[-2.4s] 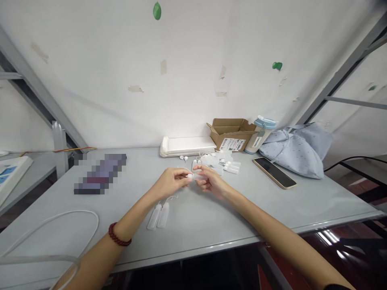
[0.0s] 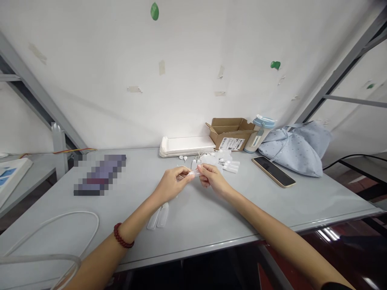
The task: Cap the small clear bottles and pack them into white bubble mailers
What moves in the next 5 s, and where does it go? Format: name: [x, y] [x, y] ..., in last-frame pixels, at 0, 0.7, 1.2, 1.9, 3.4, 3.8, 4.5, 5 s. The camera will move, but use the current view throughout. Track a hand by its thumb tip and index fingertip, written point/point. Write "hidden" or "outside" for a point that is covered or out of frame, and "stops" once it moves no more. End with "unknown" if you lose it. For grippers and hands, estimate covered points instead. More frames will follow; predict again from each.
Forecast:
small clear bottle: [197, 174] [194, 175] [193, 177] [214, 148] hidden hidden hidden hidden
small clear bottle: [163, 216] [163, 216] [163, 216] [163, 216] [174, 203] [184, 184] stops
small white bottle cap: [191, 175] [189, 175] [189, 176] [210, 145] hidden hidden hidden hidden
small white bottle cap: [181, 157] [181, 157] [181, 157] [182, 157] [170, 173] [176, 176] [178, 180] [179, 181]
left hand: [194, 174]/[193, 178] [192, 173]/[189, 184] [189, 177]/[189, 183] [174, 165]/[182, 157] [174, 175]/[172, 171] [178, 179]/[180, 174] [180, 181]/[183, 182] [182, 182]/[183, 184]
right hand: [197, 165]/[202, 174] [194, 173]/[191, 179] [193, 172]/[201, 182] [214, 150]/[211, 148] [172, 220]/[172, 214] [184, 193]/[182, 192] [189, 189]/[193, 186] [189, 178]/[193, 179]

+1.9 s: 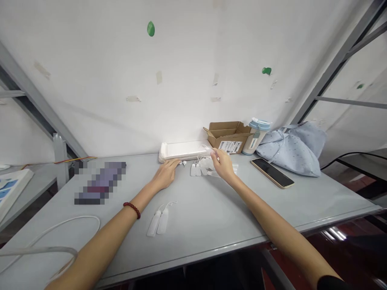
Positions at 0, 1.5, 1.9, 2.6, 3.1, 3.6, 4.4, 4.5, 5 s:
small clear bottle: [163, 222] [174, 208] [183, 188] [183, 189] [185, 187] stops
small white bottle cap: [180, 162] [169, 178] [175, 181] [176, 184] [177, 186] stops
left hand: [173, 169]/[180, 161] [173, 180]/[171, 175] [177, 184]/[178, 178] [179, 186]/[182, 187] [180, 187]/[182, 188] [181, 184]/[182, 191] [183, 187]/[180, 195] [184, 189]/[183, 190] [184, 187]/[180, 195]
right hand: [211, 153]/[208, 151] [172, 225]/[172, 220] [183, 197]/[181, 197] [188, 193]/[192, 190] [187, 183]/[191, 183] stops

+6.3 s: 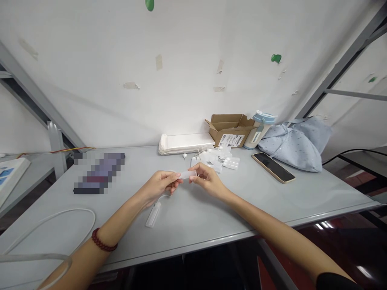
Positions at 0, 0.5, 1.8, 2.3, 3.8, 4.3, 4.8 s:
small clear bottle: [153, 215] [153, 215] [153, 215] [153, 215] [175, 180] [191, 169] [184, 172]
small white bottle cap: [184, 155] [184, 155] [184, 155] [185, 155] [160, 165] [165, 166] [171, 168]
left hand: [182, 173]/[181, 185] [184, 177]/[180, 186] [179, 173]/[180, 172] [187, 159]/[190, 158] [163, 168]/[165, 164] [180, 180]/[177, 184] [181, 167]/[180, 172]
right hand: [189, 177]/[189, 173] [191, 173]/[191, 175] [207, 155]/[204, 150] [208, 156]/[206, 151] [177, 191]/[172, 189] [189, 173]/[190, 172] [186, 178]/[182, 170]

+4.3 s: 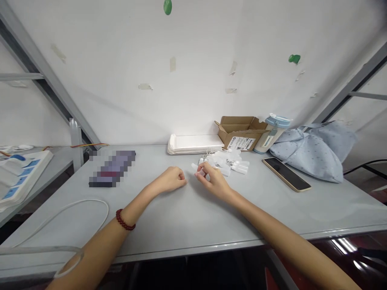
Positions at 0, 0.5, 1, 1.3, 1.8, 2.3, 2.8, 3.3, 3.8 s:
small white bottle cap: [174, 166] [180, 168] [185, 167] [188, 166] [186, 166] [185, 167] [187, 168] [191, 171] [192, 172]
left hand: [187, 181]/[184, 184] [189, 168]/[188, 172] [190, 167]/[192, 168] [191, 166]/[195, 168] [191, 164]/[193, 167] [187, 170]/[190, 163] [192, 169]/[190, 167] [193, 170]/[193, 175] [195, 173]/[195, 176]
right hand: [197, 174]/[198, 173] [194, 179]/[190, 171] [194, 178]/[190, 171] [195, 178]/[192, 164] [196, 176]/[194, 165] [196, 173]/[196, 167] [195, 174]/[194, 170] [193, 178]/[190, 171] [197, 173]/[195, 172]

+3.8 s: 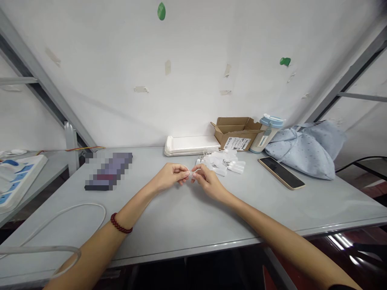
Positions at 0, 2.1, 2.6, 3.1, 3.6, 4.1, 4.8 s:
left hand: [192, 173]/[192, 177] [194, 175]/[188, 185] [194, 174]/[187, 183] [191, 172]/[185, 181] [187, 166]/[184, 177] [189, 167]/[190, 171] [190, 165]/[185, 179]

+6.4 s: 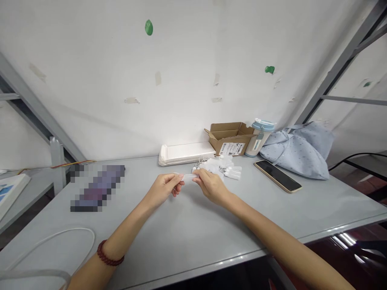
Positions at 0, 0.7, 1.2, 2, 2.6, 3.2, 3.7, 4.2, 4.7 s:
small clear bottle: [189, 178] [190, 183] [190, 184] [190, 182] [189, 185] [192, 185] [194, 185] [196, 178] [200, 174]
small white bottle cap: [182, 178] [183, 182] [186, 185] [185, 182] [185, 186] [186, 184] [189, 184] [191, 179] [194, 175]
left hand: [184, 175]/[183, 189] [186, 178]/[182, 192] [190, 185]/[189, 192] [187, 177]/[185, 192] [188, 181]/[186, 187] [190, 180]/[184, 195] [191, 184]/[186, 196] [190, 184]/[188, 192] [188, 181]/[188, 185]
right hand: [194, 180]/[192, 177] [192, 185]/[190, 180] [192, 182]/[192, 183] [188, 185]/[188, 180] [189, 186]/[191, 186] [189, 187]/[191, 182] [192, 177]/[199, 184] [196, 170]/[204, 178] [201, 167]/[206, 175]

